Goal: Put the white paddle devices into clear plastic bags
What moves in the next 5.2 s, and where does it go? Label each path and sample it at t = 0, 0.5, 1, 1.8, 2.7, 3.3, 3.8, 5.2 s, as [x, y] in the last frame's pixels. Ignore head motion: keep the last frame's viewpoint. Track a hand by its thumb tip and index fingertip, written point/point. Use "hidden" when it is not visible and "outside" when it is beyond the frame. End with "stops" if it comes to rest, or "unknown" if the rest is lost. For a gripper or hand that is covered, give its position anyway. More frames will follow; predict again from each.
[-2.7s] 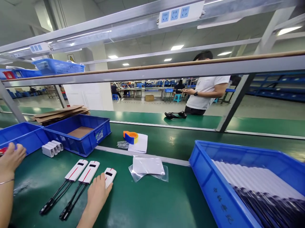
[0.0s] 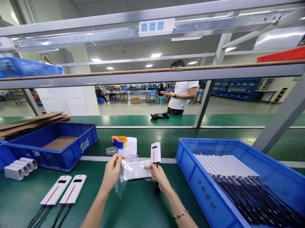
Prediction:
white paddle device with red stripe and black cables: [155, 153] [160, 169] [159, 171] [155, 173] [156, 172] [154, 174] [152, 177] [150, 177]
clear plastic bag: [132, 173] [142, 200] [143, 198] [140, 202] [145, 196] [144, 197] [145, 210] [150, 217]
left hand: [122, 157]/[125, 160] [140, 182]/[141, 190] [138, 181]/[138, 186] [141, 186]/[141, 196] [140, 182]/[138, 190] [145, 191]/[142, 199] [149, 194]/[145, 199] [148, 197]/[146, 208]
right hand: [148, 160]/[149, 167] [151, 184]/[152, 193] [149, 188]/[152, 194] [146, 190]/[149, 201] [148, 188]/[148, 193] [145, 194]/[149, 201] [142, 197]/[143, 199] [148, 203]/[150, 199]

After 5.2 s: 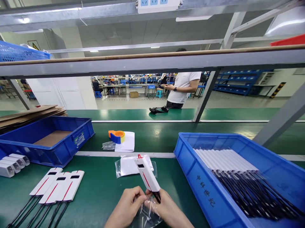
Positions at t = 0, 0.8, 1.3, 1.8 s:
white paddle device with red stripe and black cables: [147, 174] [153, 170] [160, 165] [146, 177]
clear plastic bag: [146, 214] [148, 213] [150, 206] [143, 204]
left hand: [145, 194]/[142, 205] [150, 199]/[143, 208] [143, 192]/[142, 201] [140, 186]/[138, 198]
right hand: [145, 200]/[147, 195] [150, 197]/[148, 190] [152, 191]/[153, 188] [147, 212]/[147, 203]

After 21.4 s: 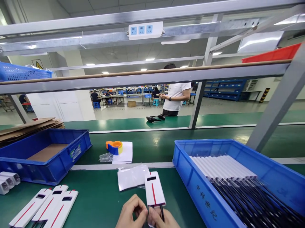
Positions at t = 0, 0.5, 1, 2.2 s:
clear plastic bag: [147, 222] [147, 213] [147, 218] outside
left hand: [148, 208]/[145, 217] [144, 200]/[143, 208] [145, 205]/[140, 209] [151, 211]/outside

